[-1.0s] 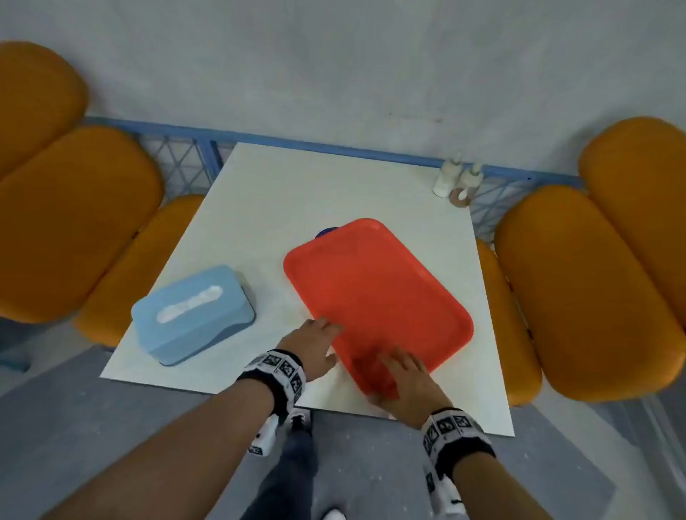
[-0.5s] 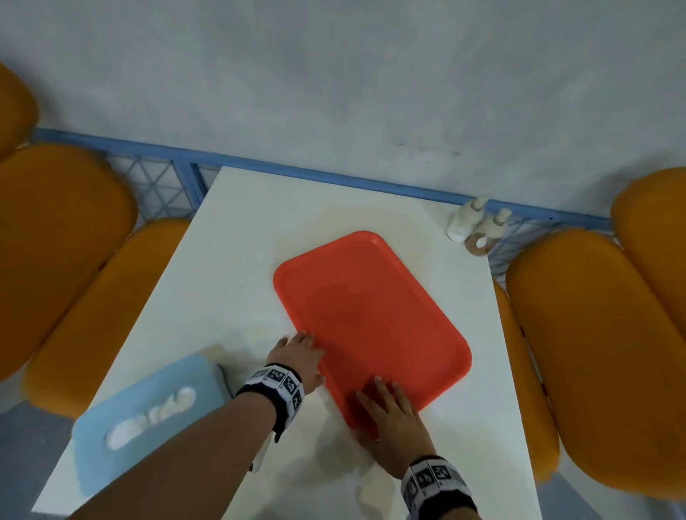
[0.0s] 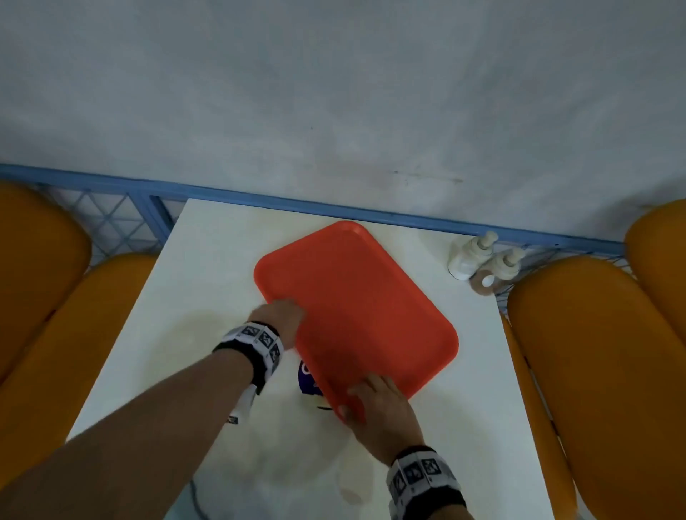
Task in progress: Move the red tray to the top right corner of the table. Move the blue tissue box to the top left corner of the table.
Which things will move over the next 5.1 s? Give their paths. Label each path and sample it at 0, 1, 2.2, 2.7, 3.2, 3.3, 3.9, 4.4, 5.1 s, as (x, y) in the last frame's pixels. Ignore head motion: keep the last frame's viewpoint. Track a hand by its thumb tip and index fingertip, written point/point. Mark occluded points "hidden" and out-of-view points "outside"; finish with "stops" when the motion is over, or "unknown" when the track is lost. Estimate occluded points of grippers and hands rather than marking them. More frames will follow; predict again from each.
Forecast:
red plastic tray: (355, 315) (350, 272) (365, 272) stops
light blue tissue box: outside outside outside outside outside outside outside (115, 511) (207, 266)
left hand: (284, 331)/(295, 324) (295, 320)/(291, 317) (314, 318)/(311, 322) (313, 319)/(308, 323) (311, 329)/(313, 309) (297, 339)/(301, 320) outside/(48, 505) outside/(48, 484) (175, 309)/(167, 237)
right hand: (344, 410)/(349, 401) (411, 333)/(406, 326) (430, 334)/(419, 328) (425, 332)/(418, 325) (419, 334)/(415, 320) (407, 344)/(402, 329) outside/(192, 509) outside/(148, 477) (198, 281)/(226, 234)

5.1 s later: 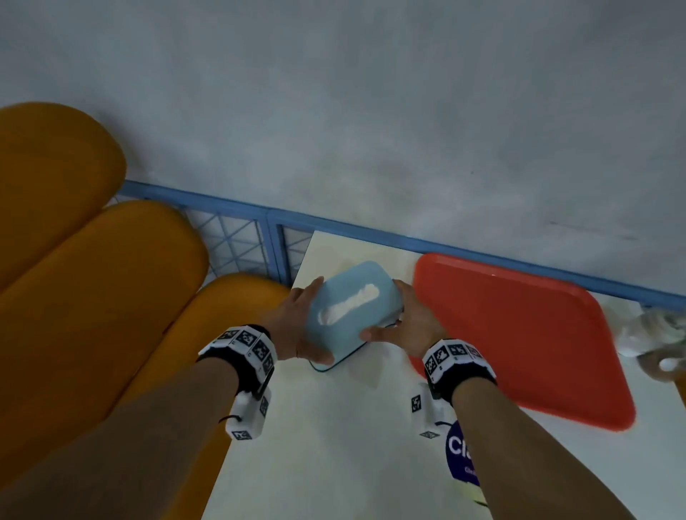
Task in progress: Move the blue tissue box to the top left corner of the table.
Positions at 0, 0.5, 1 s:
light blue tissue box: (352, 311) (347, 297) (354, 263)
left hand: (331, 361)/(320, 278) (352, 345)/(351, 322) (316, 276)/(326, 265)
right hand: (361, 336)/(386, 284) (388, 300)/(378, 289) (375, 289)/(374, 270)

